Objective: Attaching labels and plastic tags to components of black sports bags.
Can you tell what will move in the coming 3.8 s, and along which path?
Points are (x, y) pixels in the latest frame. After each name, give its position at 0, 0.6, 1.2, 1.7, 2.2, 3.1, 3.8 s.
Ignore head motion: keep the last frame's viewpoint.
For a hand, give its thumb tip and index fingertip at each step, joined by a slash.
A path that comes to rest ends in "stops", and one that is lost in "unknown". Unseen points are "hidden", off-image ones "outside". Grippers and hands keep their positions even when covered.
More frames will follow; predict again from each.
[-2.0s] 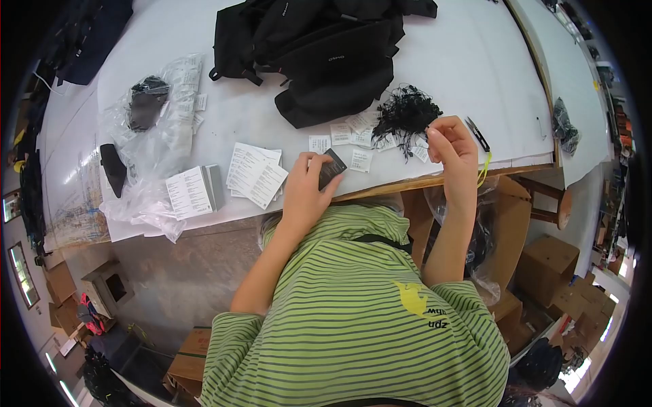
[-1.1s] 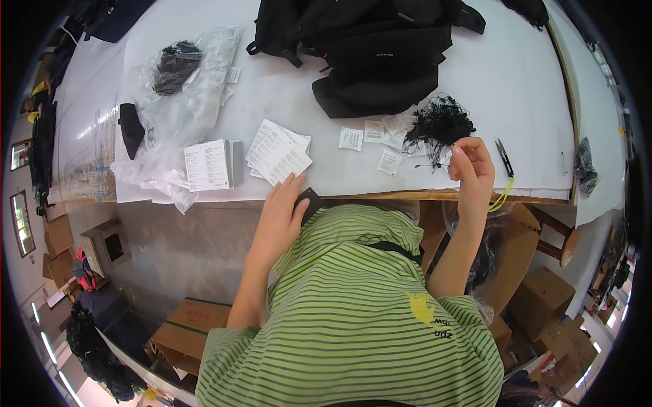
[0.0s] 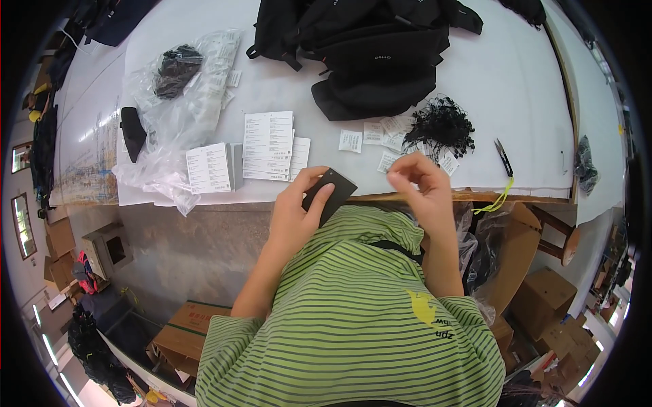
black hang tag with white printed back: (332, 193) (342, 197) (344, 224) (350, 222) (358, 192) hidden (378, 187)
black zippered pouch: (380, 52) (380, 52) (380, 52) (380, 52) (380, 52) (382, 117) (373, 115)
thin black tag string: (387, 173) (357, 178) (354, 195) (357, 188) (375, 186) (363, 168) (382, 171)
left hand: (329, 186)/(325, 171) (348, 192)/(349, 173) (342, 200)/(348, 190) (350, 189)/(350, 185) (308, 53)/(308, 57) (355, 176)/(359, 162) (347, 175)/(344, 169)
right hand: (389, 176)/(392, 173) (359, 187)/(364, 182) (360, 199)/(357, 197) (363, 190)/(361, 196) (379, 193)/(377, 191) (371, 178)/(372, 170) (405, 178)/(410, 169)

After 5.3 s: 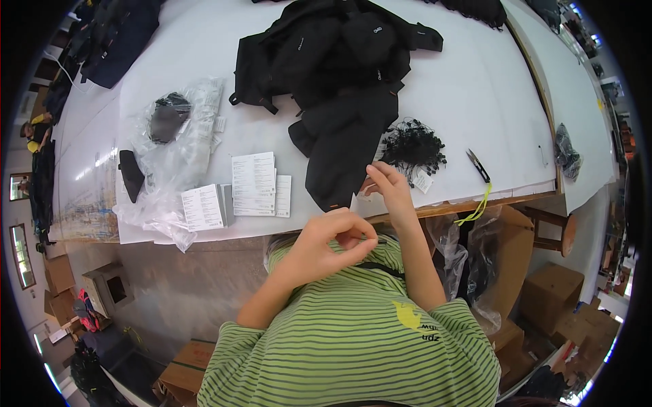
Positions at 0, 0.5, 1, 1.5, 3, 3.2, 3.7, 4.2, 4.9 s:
black hang tag with white printed back: hidden (363, 233) (369, 233) (367, 235) (406, 218) (443, 218) (452, 168) (448, 144) hidden
black zippered pouch: (341, 163) (331, 176) (319, 184) (327, 191) (332, 196) (331, 199) (332, 195) (334, 194) (325, 199)
left hand: (371, 244)/(370, 237) outside (340, 339)/(328, 344) (327, 218)/(330, 202) (331, 217)/(329, 205) (333, 219)/(338, 202) (341, 219)/(352, 193) (332, 219)/(344, 196) (331, 219)/(327, 207)
right hand: (369, 167)/(365, 173) (358, 193)/(366, 190) (340, 192)/(345, 185) (349, 192)/(353, 189) (405, 226)/(409, 218) (450, 214)/(444, 211) (461, 165)/(446, 167) (453, 139)/(439, 147) (338, 214)/(348, 199)

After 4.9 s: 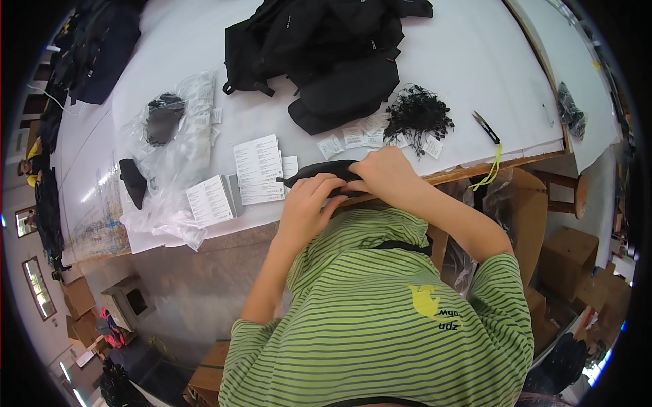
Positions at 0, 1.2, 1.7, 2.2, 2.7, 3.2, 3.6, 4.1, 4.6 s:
black zippered pouch: (334, 176) (346, 175) (345, 173) (351, 175) (341, 145) (348, 174) (347, 173) (318, 161) (306, 158)
small white desiccant packet: (330, 147) (347, 160) hidden hidden hidden hidden hidden hidden hidden
left hand: (343, 196)/(337, 183) (341, 162)/(336, 155) (346, 178)/(340, 159) (345, 180)/(342, 170) (319, 161)/(279, 132) (352, 181)/(344, 161) (348, 171)/(344, 160) (300, 152)/(320, 153) (286, 152)/(305, 147)
right hand: (349, 190)/(358, 173) (364, 184)/(365, 171) (364, 186)/(366, 174) (370, 180)/(376, 168) (385, 170)/(388, 164) (368, 132)/(363, 127) (363, 138)/(369, 133) (352, 210)/(355, 204) (369, 196)/(376, 171)

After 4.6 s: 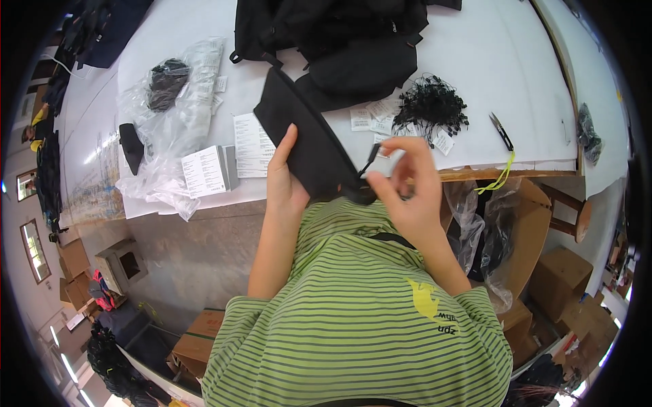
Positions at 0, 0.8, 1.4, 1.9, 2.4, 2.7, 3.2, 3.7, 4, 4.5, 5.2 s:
black zippered pouch: (308, 137) (356, 171) (400, 126) (471, 52) stops
black hang tag with white printed back: hidden hidden hidden hidden hidden hidden (258, 134) (267, 137) (315, 148) (341, 156) (332, 158)
thin black tag string: hidden hidden hidden hidden hidden hidden (426, 93) (498, 88) (499, 95) (444, 133) (409, 145)
left hand: (289, 128)/(310, 124) (321, 174)/(317, 161) (299, 164)/(299, 158) (294, 375)/(392, 327) unknown
right hand: (370, 186)/(381, 161) (389, 171)/(387, 158) (447, 128)/(448, 118) (480, 87)/(495, 78) (459, 130)/(468, 117) (410, 129)/(412, 119) (432, 98)/(431, 95) (525, 70)/(517, 61) (531, 89)/(525, 76) (449, 126)/(457, 94) (412, 147)/(411, 117)

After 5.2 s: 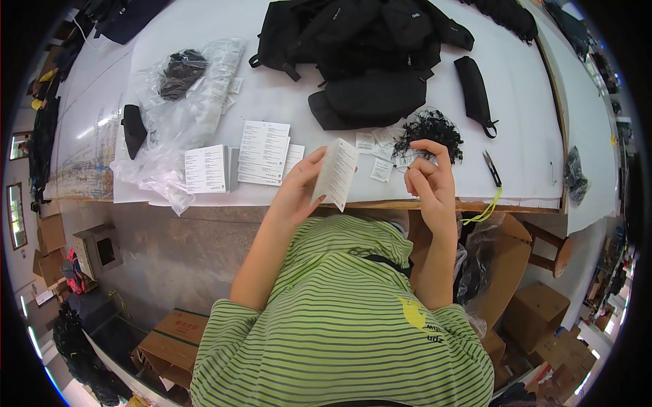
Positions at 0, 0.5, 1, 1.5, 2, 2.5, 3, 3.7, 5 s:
black zippered pouch: (339, 20) (339, 20) (339, 20) (339, 20) (339, 20) (339, 20) (339, 20) (339, 20) (336, 126)
black hang tag with white printed back: (336, 174) (358, 188) (356, 187) (356, 197) (351, 218) (356, 206) (354, 203) (365, 192) hidden
thin black tag string: (409, 170) (378, 172) (375, 171) (369, 170) (360, 182) (375, 188) (374, 191) (386, 182) (355, 179)
left hand: (326, 159)/(340, 147) (361, 187)/(365, 163) (360, 187)/(366, 164) (354, 185)/(360, 167) (358, 186)/(357, 181) (213, 50)/(224, 28) outside outside (344, 180)/(350, 170)
right hand: (412, 173)/(414, 146) (380, 175)/(382, 149) (377, 176)/(377, 152) (371, 174)/(371, 174) (364, 185)/(363, 191) (380, 190)/(375, 194) (380, 191)/(374, 195) (388, 184)/(382, 187) (361, 184)/(360, 175)

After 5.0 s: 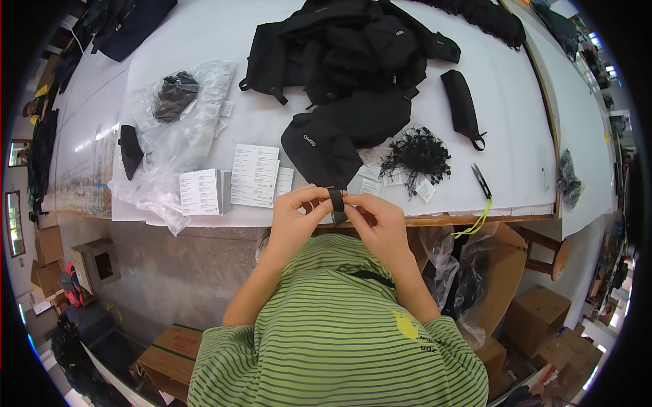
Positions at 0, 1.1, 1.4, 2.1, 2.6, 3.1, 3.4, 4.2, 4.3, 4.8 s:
black zippered pouch: (321, 151) (313, 144) (312, 149) (315, 159) (314, 173) (314, 169) (304, 180) (319, 196) (321, 193) (323, 201)
black hang tag with white printed back: hidden (356, 192) (357, 196) (353, 215) (355, 235) (356, 250) (375, 262) (369, 235) (371, 232) (364, 253)
thin black tag string: (341, 201) (370, 189) (363, 201) (359, 225) hidden hidden hidden (375, 212) (371, 210) (375, 229)
left hand: (332, 202)/(337, 192) (315, 197)/(314, 195) (346, 212)/(343, 206) (353, 229)/(348, 228) (358, 257)/(353, 251) (346, 248)/(344, 240) (305, 205)/(302, 189) (316, 213)/(315, 203) (318, 214)/(316, 203) (324, 227)/(340, 201)
right hand: (347, 206)/(346, 197) (398, 193)/(401, 185) (376, 197)/(376, 191) (366, 222)/(366, 206) (338, 209)/(338, 196) (326, 197)/(330, 188) (333, 196)/(334, 190) (364, 193)/(364, 177) (373, 219)/(377, 195) (363, 265)/(358, 242)

